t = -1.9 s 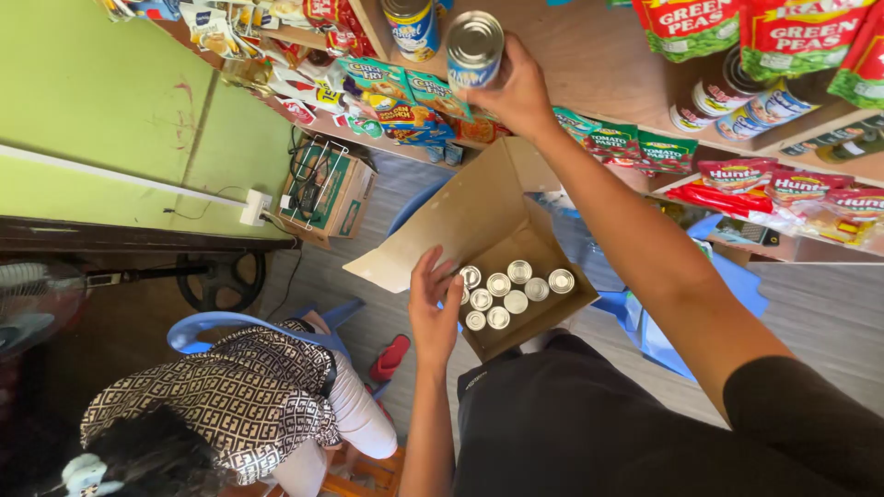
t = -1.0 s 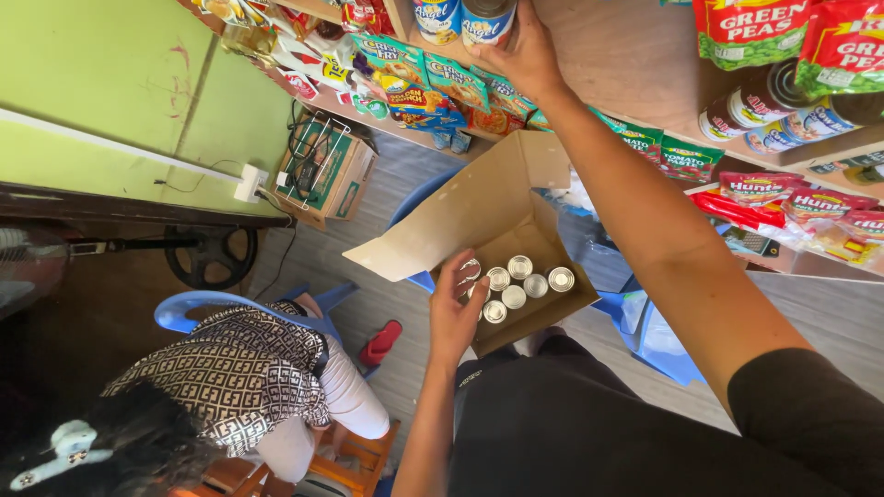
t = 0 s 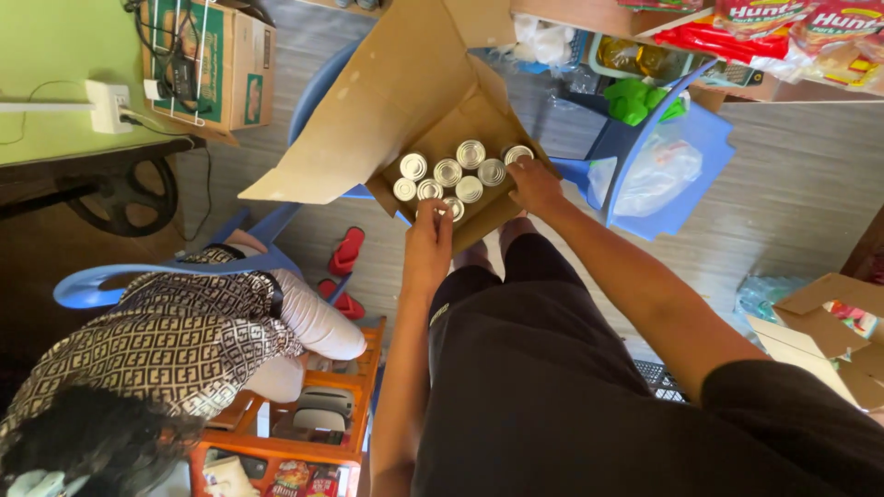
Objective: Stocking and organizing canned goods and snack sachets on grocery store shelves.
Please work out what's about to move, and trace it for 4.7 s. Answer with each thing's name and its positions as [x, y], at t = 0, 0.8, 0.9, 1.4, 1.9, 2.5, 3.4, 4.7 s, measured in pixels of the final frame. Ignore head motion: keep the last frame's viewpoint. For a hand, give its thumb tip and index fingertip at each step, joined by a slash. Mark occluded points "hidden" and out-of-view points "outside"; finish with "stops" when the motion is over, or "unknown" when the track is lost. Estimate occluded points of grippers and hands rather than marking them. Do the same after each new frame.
blue and white Angel milk can: [518, 159] [514, 152] [512, 151] [511, 153] [519, 191] [516, 185] outside hidden
left hand: [449, 211]/[444, 209] [447, 223]/[440, 213] [447, 227]/[440, 217] [452, 230]/[443, 218] [481, 239]/[456, 200] [527, 241]/[478, 179] [405, 234]/[364, 199] [401, 215]/[384, 191]
right hand: [511, 195]/[506, 168] [515, 173]/[506, 142] [516, 171]/[505, 143] [509, 174]/[504, 144] [535, 209]/[542, 161] [520, 215]/[525, 159] outside [462, 54]/[461, 29]

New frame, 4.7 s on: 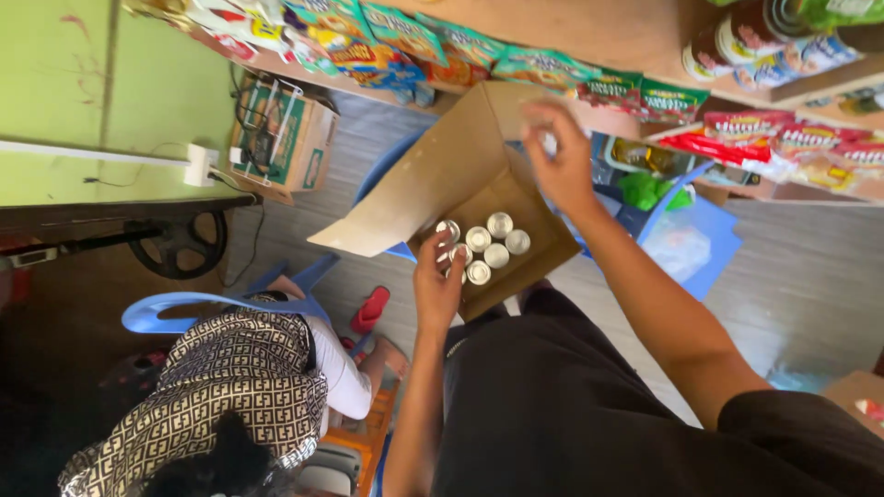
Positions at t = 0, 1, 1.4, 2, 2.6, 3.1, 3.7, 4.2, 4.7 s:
blue and white Angel milk can: [500, 224] [496, 227] [504, 212] [548, 226] [542, 208] [540, 69] hidden hidden hidden
left hand: [462, 251]/[449, 231] [478, 262]/[467, 250] [476, 269]/[467, 256] [541, 243]/[528, 203] [547, 250]/[515, 206] [505, 182]/[469, 139] [458, 203]/[439, 173] [459, 209]/[440, 181] [447, 224]/[433, 204]
right hand: [525, 130]/[526, 114] [497, 239]/[491, 206] [511, 224]/[509, 195] [589, 274]/[605, 199] [561, 244]/[582, 189] [530, 117]/[574, 42] outside unknown

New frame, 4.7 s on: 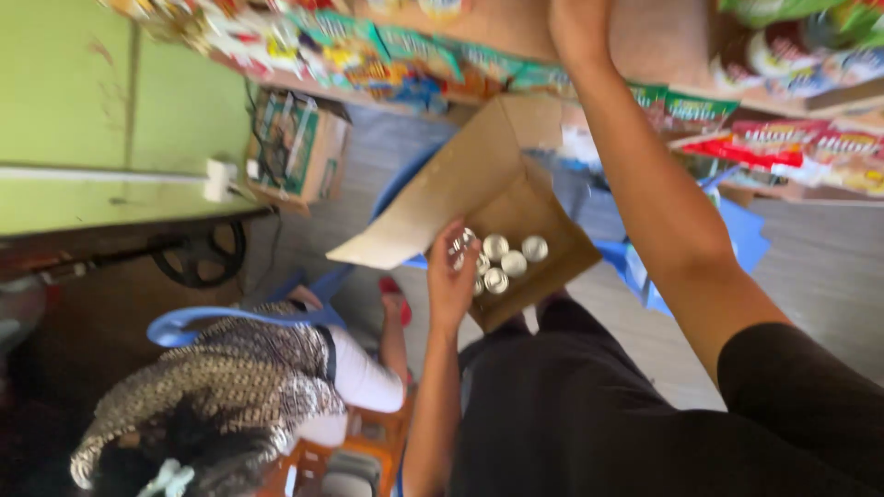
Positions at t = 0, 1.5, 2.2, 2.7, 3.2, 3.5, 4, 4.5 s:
blue and white Angel milk can: [495, 247] [509, 242] [584, 297] [594, 297] [580, 248] [550, 239] [553, 152] outside
left hand: [475, 245]/[461, 224] [511, 256]/[491, 230] [578, 259]/[587, 211] [609, 264]/[611, 211] [564, 269]/[538, 230] [576, 273]/[530, 233] [556, 232]/[499, 181] [500, 253]/[470, 222]
right hand: [567, 5]/[564, 18] [571, 287]/[568, 273] [599, 255]/[571, 280] [600, 247]/[574, 288] [619, 226]/[568, 256] [592, 236]/[570, 209] [540, 199]/[569, 125] [521, 49]/outside

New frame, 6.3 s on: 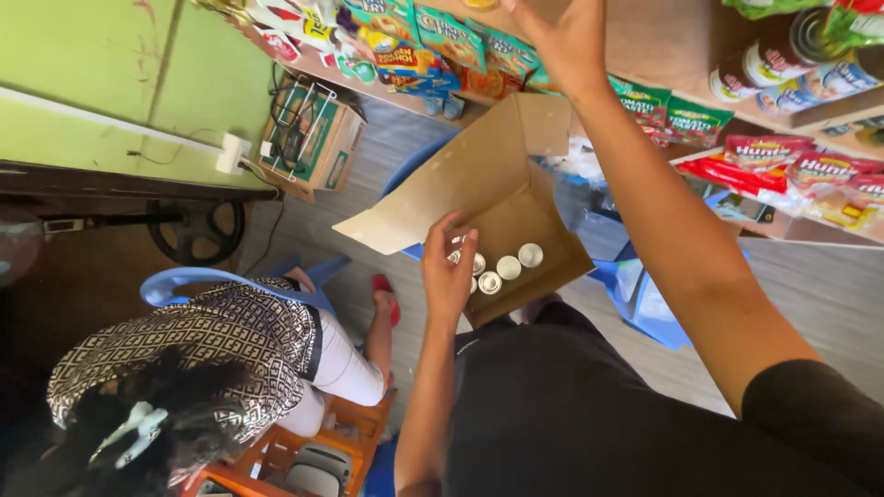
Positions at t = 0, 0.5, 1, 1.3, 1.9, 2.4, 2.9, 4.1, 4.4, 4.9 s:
white Liberty can with dark band: [469, 236] [469, 236] [469, 236] [469, 233] [489, 229] [582, 243] [581, 62] outside [566, 1] [581, 25]
left hand: [472, 235]/[456, 215] [489, 230]/[476, 214] [481, 248]/[468, 241] [483, 248]/[456, 236] [481, 235]/[472, 241] [569, 256]/[551, 225] [576, 97]/[567, 34] [563, 10]/outside [565, 6]/outside [533, 35]/[529, 15]
right hand: [515, 14]/outside [542, 177]/[551, 146] [542, 267]/[550, 268] [543, 263]/[545, 251] [550, 272]/[554, 255] [591, 255]/[591, 217] [622, 229]/[623, 194] [586, 249]/[582, 220] stops

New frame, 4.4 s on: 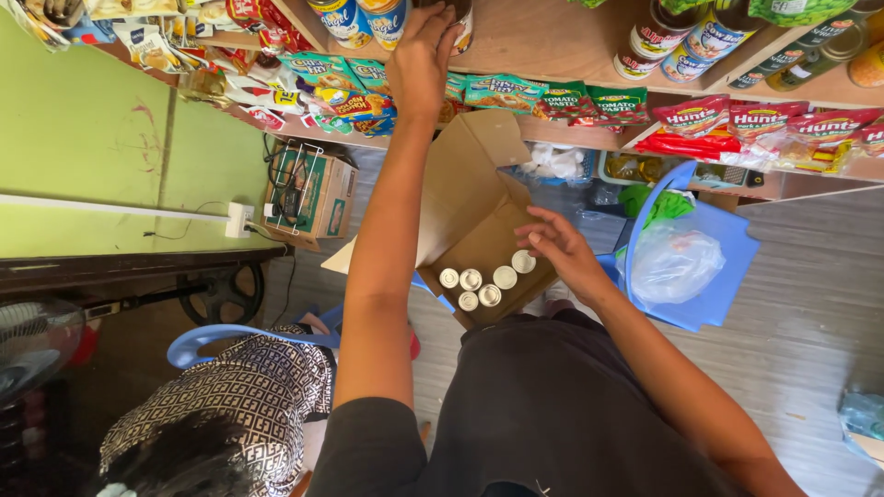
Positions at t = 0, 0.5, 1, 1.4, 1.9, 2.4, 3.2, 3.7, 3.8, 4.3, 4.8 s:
red, white and yellow can: [524, 261] [524, 261] [524, 261] [524, 261] [524, 261] [524, 258] [568, 273] [574, 271] [575, 264] [603, 282] [578, 268]
left hand: [458, 28]/[449, 10] [430, 57]/[424, 42] [453, 252]/[448, 245] [486, 287]/[480, 279] [510, 281]/[512, 265] [524, 268]/[520, 248] [542, 265]/[546, 252] [580, 226]/[602, 192] [537, 199]/[581, 177] [633, 310]/[647, 234] [559, 243]/[571, 218]
right hand: [534, 237]/[528, 211] [539, 240]/[531, 217] [537, 248]/[531, 235] [535, 264]/[531, 253] [543, 264]/[543, 269] [571, 279]/[566, 271] [582, 273]/[574, 241] [584, 236]/[557, 251] [592, 238]/[565, 236] [606, 237]/[569, 241] [623, 266]/[588, 233]

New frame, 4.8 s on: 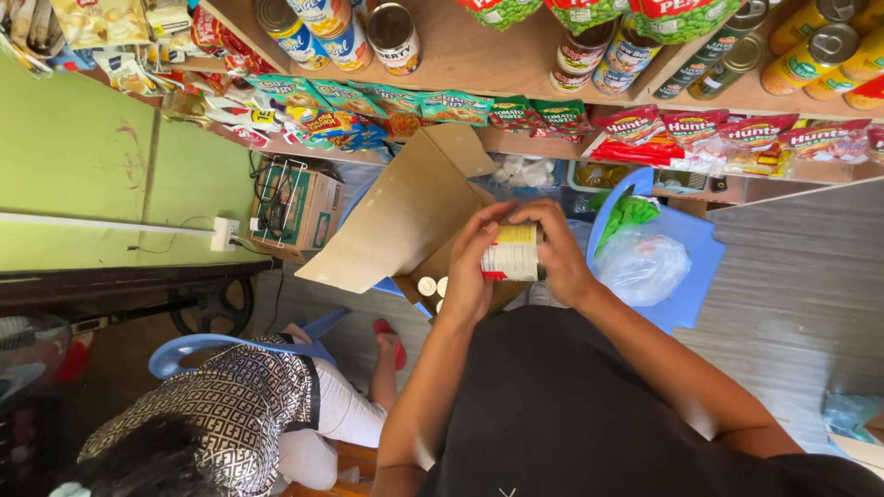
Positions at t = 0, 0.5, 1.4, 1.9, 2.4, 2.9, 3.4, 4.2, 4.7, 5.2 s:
white Liberty can with dark band: [395, 40] [395, 40] [395, 40] [395, 40] [395, 40] [395, 40] [387, 32] [422, 95] [522, 59] [526, 53]
red, white and yellow can: [511, 251] [550, 272] [530, 215] [521, 213] [519, 174] [458, 42] [444, 37] stops
left hand: [493, 228]/[508, 206] [546, 285]/[552, 246] [471, 209]/[514, 200] [543, 242]/[485, 181] [535, 199]/[491, 149] [463, 77]/[437, 8] [435, 63]/[446, 4] [427, 122]/[415, 46] [507, 90]/[531, 19] [453, 70]/[432, 5]
right hand: [545, 244]/[520, 218] [595, 169]/[520, 168] [554, 205]/[540, 188] [558, 187]/[520, 220] [573, 179]/[530, 189] [552, 230]/[538, 211] [536, 242]/[522, 222] [534, 253]/[522, 232] [532, 255]/[519, 235] [540, 251]/[527, 234]

